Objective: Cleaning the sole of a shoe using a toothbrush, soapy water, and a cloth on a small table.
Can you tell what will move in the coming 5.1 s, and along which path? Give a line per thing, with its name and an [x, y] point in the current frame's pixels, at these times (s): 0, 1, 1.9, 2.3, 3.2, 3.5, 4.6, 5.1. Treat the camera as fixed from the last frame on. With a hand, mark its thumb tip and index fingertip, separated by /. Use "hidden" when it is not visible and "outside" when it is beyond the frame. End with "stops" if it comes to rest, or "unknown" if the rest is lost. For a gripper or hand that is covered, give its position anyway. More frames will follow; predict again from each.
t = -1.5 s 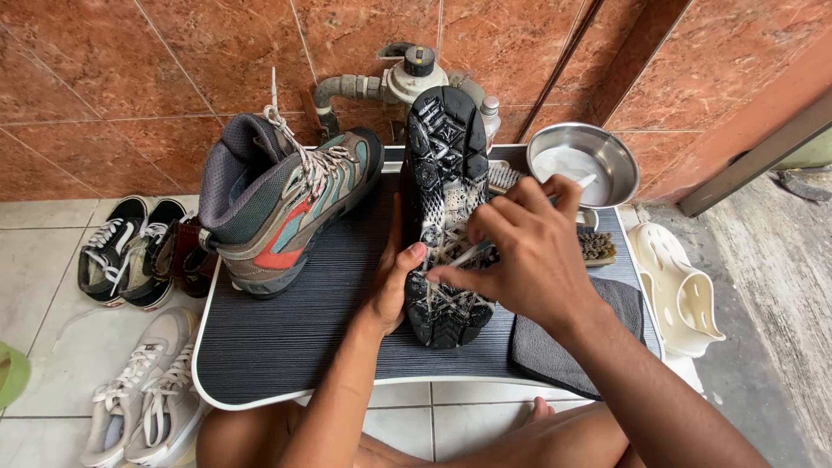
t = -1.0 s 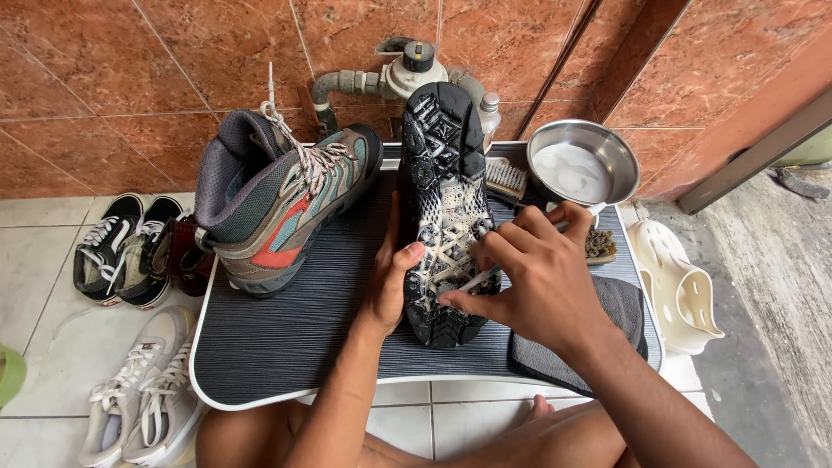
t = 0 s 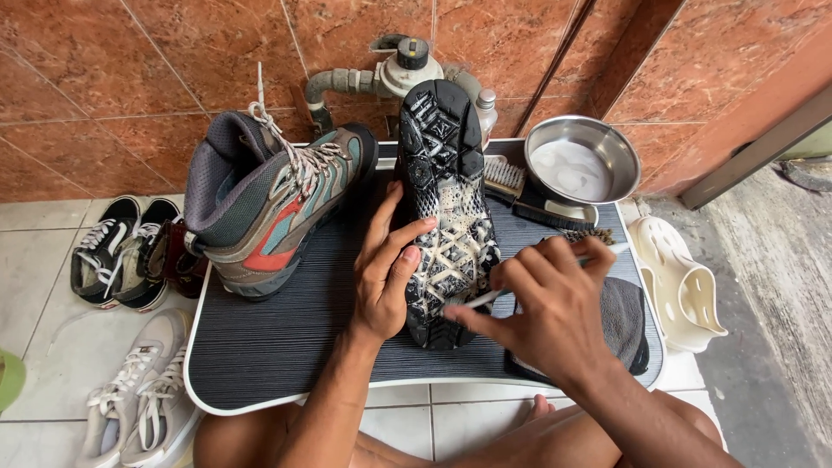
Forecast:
white and teal toothbrush: [507, 291] [516, 279] [502, 196] [514, 181] [499, 199] [502, 211] [503, 205] [508, 214]
left hand: [415, 252]/[436, 225] [425, 280]/[433, 222] stops
right hand: [442, 306]/[499, 290] [462, 291]/[521, 278] [447, 216]/[504, 196] [451, 192]/[508, 178] [442, 199]/[494, 197] [447, 212]/[501, 209] [449, 217]/[502, 211] [448, 222]/[503, 218]

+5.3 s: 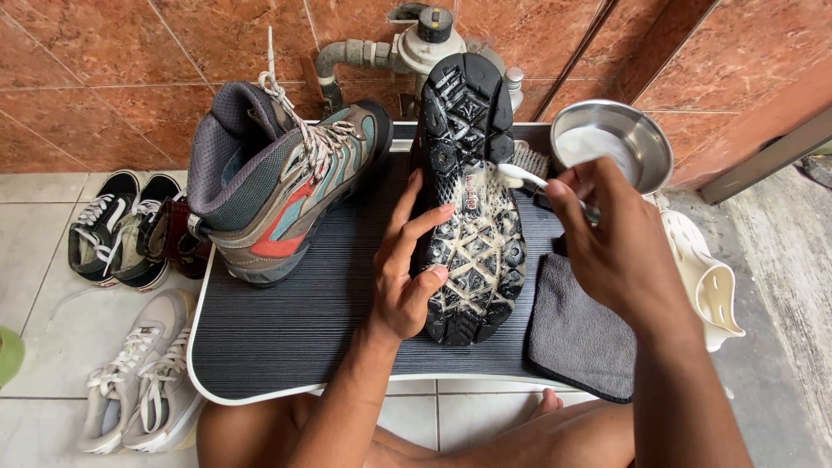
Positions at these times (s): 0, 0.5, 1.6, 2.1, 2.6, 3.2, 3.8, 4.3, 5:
white and teal toothbrush: [562, 194] [537, 267] [537, 232] stops
gray cloth: [581, 329] [581, 329] [589, 340] [524, 212] [493, 190] [539, 193] [512, 219] [482, 320] [524, 306]
right hand: [553, 189]/[562, 195] [529, 261]/[538, 240] [610, 318]/[597, 309] [511, 213]/[538, 163] [486, 207]/[488, 152] [568, 191]/[537, 192] [465, 276]/[460, 262] [470, 366]/[460, 355] [521, 305]/[519, 263]

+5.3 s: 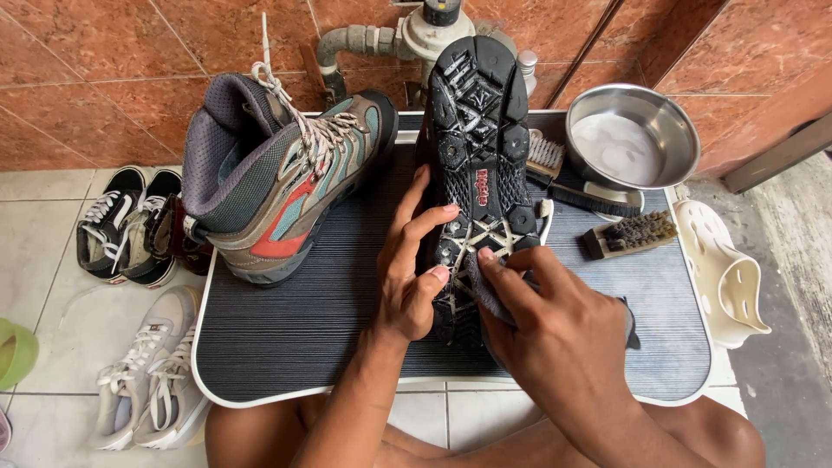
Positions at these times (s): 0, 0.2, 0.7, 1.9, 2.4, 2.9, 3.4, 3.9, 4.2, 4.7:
white and teal toothbrush: [545, 227] [545, 227] [545, 227] [545, 227] [545, 227] [545, 227] [545, 227] [586, 248] [618, 190] [656, 177]
gray cloth: [507, 296] [505, 301] [501, 326] [532, 366] [594, 370] [634, 319] [612, 336] stops
right hand: [489, 295]/[487, 255] [489, 310]/[490, 263] [493, 279]/[488, 254] [512, 309]/[508, 282] [566, 341]/[560, 290] [562, 387]/[556, 308] [530, 283]/[552, 246] [563, 266]/[565, 257] [613, 216]/[603, 199] [645, 192]/[644, 170]

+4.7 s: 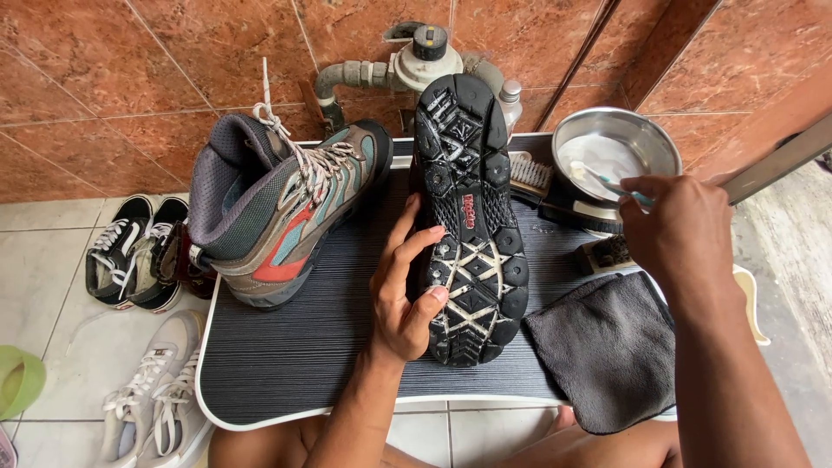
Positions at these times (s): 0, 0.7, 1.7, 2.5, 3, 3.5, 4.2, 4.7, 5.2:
white and teal toothbrush: [634, 198] [657, 191] [628, 215] [548, 229] [530, 155] [536, 153] [543, 165] [528, 161] [523, 191]
right hand: [634, 208]/[632, 187] [661, 208]/[659, 186] [634, 233]/[640, 217] [563, 229]/[567, 237] [460, 162]/[551, 166] [461, 166]/[555, 163] [472, 186]/[564, 168] [462, 174]/[534, 149] [445, 230]/[529, 194]

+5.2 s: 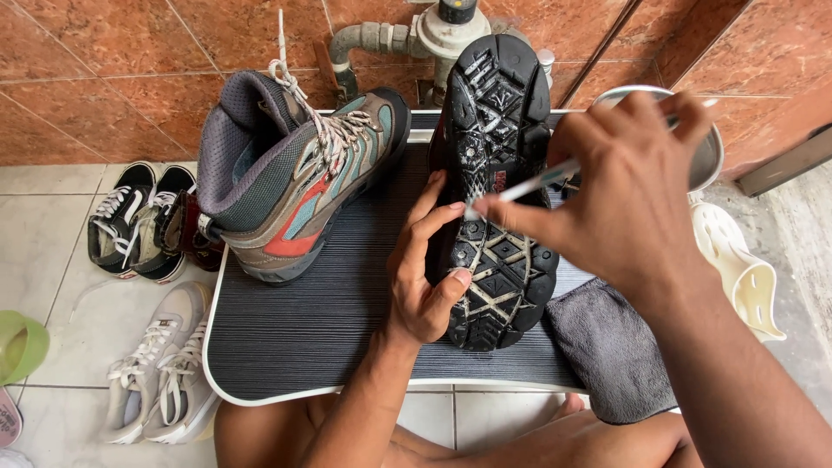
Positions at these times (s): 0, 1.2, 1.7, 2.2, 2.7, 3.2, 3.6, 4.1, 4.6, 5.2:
white and teal toothbrush: [562, 172] [581, 174] [575, 199] [556, 223] [546, 248] [544, 297] [570, 293] [580, 294] [528, 304] [557, 258]
left hand: [464, 276]/[462, 209] [466, 276]/[466, 206] [461, 276]/[464, 207] [463, 273]/[473, 211] [459, 272]/[474, 211] [461, 272]/[477, 212] [459, 272]/[474, 211] [461, 272]/[475, 210] [453, 265]/[476, 210] [450, 266]/[475, 210]
right hand: [470, 212]/[559, 176] [497, 201]/[559, 150] [494, 240]/[564, 200] [475, 262]/[547, 226] [471, 272]/[538, 245] [470, 323]/[533, 294] [498, 314]/[561, 288] [500, 307]/[569, 295] [450, 325]/[517, 300] [474, 265]/[547, 263]

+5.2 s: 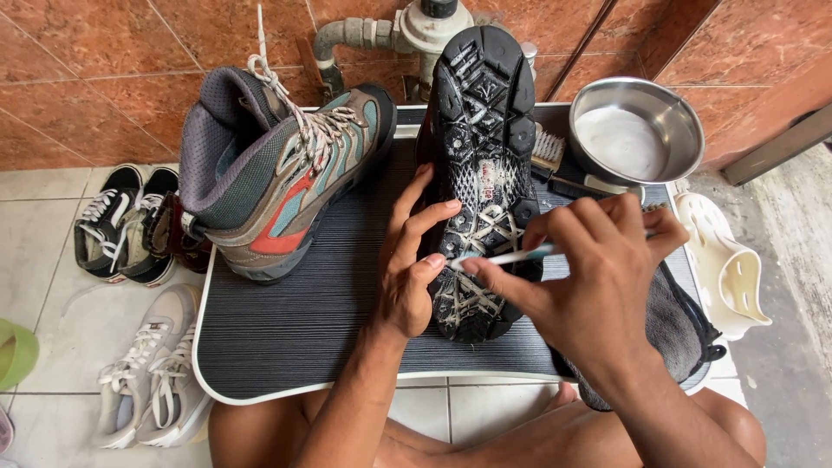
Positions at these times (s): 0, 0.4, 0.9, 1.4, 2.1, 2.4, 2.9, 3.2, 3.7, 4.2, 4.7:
white and teal toothbrush: [543, 252] [564, 255] [571, 241] [574, 295] [541, 301] [569, 326] [558, 288] [586, 251] [606, 229] [566, 242] [566, 250]
right hand: [461, 261]/[533, 258] [488, 267]/[558, 262] [491, 257]/[568, 249] [511, 276]/[564, 288] [508, 284]/[527, 285] [542, 318]/[564, 326] [525, 280]/[543, 281] [534, 252]/[570, 252] [546, 240]/[583, 225] [507, 242]/[556, 242] [512, 238]/[559, 249]

